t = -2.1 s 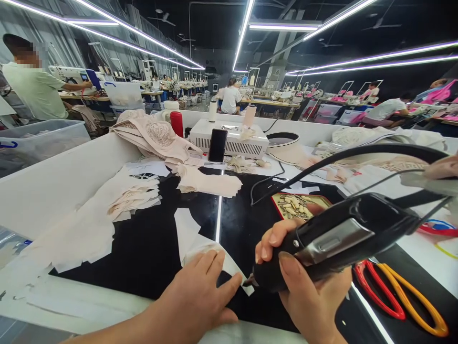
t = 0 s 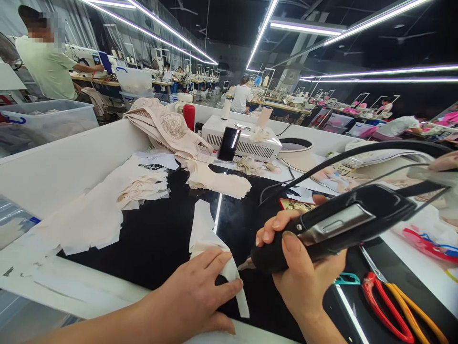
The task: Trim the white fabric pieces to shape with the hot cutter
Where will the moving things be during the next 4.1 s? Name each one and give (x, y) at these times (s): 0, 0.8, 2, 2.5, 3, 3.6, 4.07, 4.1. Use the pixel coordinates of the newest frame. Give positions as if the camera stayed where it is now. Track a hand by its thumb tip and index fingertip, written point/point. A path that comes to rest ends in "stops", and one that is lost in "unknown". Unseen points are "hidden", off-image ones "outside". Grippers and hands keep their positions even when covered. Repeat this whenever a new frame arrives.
black hot cutter: (333, 227) (308, 209) (307, 210) (298, 201) (311, 202) (400, 253) (421, 275) (422, 274)
white fabric piece: (210, 244) (210, 241) (209, 241) hidden hidden (228, 255) (223, 256) (224, 256)
right hand: (281, 226)/(314, 199) (266, 207)/(296, 188) (267, 210)/(295, 190) (257, 200)/(282, 197) (271, 206)/(299, 201) (329, 244)/(356, 227) (334, 262)/(375, 229) (335, 263)/(374, 229)

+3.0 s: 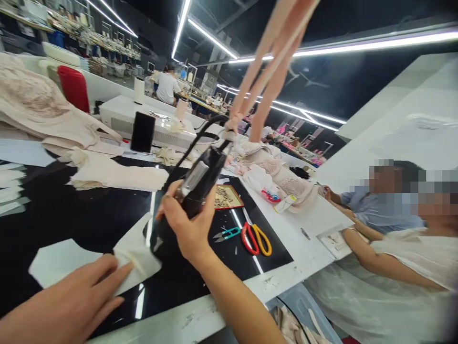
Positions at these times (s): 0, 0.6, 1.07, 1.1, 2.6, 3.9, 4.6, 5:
black hot cutter: (196, 185) (234, 210) (241, 221) (241, 220) (229, 231) (225, 209) (224, 207) (223, 205)
right hand: (162, 197)/(189, 187) (201, 218)/(219, 199) (203, 231)/(228, 198) (203, 232)/(227, 198) (203, 237)/(227, 201) (188, 220)/(210, 200) (187, 221)/(200, 214) (188, 217)/(207, 202)

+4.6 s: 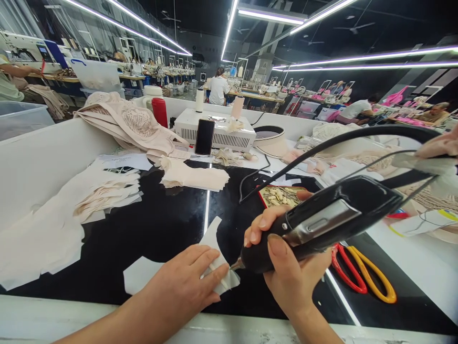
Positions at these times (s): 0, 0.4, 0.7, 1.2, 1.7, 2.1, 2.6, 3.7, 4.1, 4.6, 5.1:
black hot cutter: (323, 220) (319, 217) (309, 213) (296, 201) (297, 211) (297, 212) (299, 212) (283, 203) (275, 198) (267, 190) (295, 184)
white fabric piece: (213, 252) (212, 251) (214, 254) (216, 257) (217, 279) (211, 298) (209, 295) (212, 295) (214, 294) (215, 295) (196, 295)
left hand: (223, 292)/(225, 268) (217, 296)/(226, 270) (218, 295)/(226, 271) (220, 293)/(226, 270) (231, 313)/(226, 276) (212, 265)/(216, 266) (208, 267)/(213, 267) (203, 271)/(213, 267) (206, 274)/(214, 268) (206, 272)/(215, 266) (205, 253)/(206, 257)
right hand: (269, 229)/(281, 223) (267, 224)/(288, 209) (261, 218)/(290, 192) (251, 206)/(278, 188) (251, 218)/(279, 187) (251, 219)/(274, 192) (250, 219)/(275, 198) (241, 208)/(267, 183) (233, 203)/(260, 177) (227, 197)/(251, 175) (258, 195)/(275, 182)

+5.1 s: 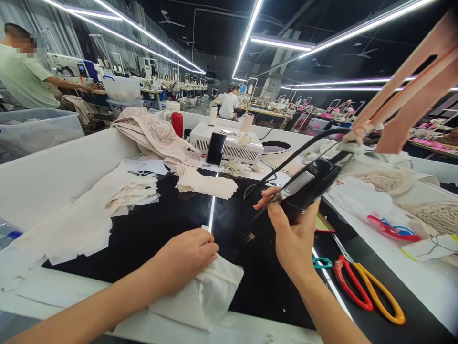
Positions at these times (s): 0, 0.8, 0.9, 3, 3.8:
black hot cutter: (299, 193) (311, 204) stops
white fabric piece: (204, 291) (208, 287) (205, 287) (183, 335) (188, 341)
teal thread snips: (321, 263) (321, 263) (309, 266) (191, 343) outside
left hand: (214, 253)/(214, 258) (220, 256)/(213, 264) (219, 259)/(212, 263) (191, 321)/(197, 327) (186, 325)/outside
right hand: (266, 200)/(281, 191) (320, 262)/(303, 246) (312, 260)/(297, 249) (209, 330)/(194, 308) (210, 325)/(193, 310)

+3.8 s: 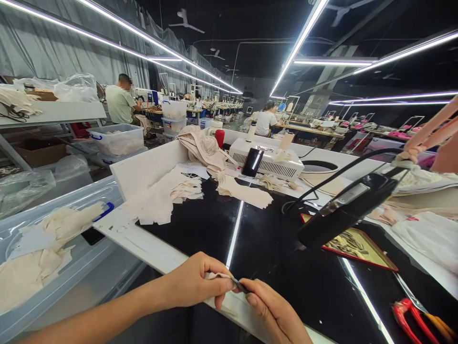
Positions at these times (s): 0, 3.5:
white fabric piece: (230, 300) (210, 271)
teal thread snips: (241, 288) (313, 275)
left hand: (229, 287)/(228, 307) (209, 242)/(203, 248)
right hand: (249, 294)/(231, 285) (227, 283)/(214, 283)

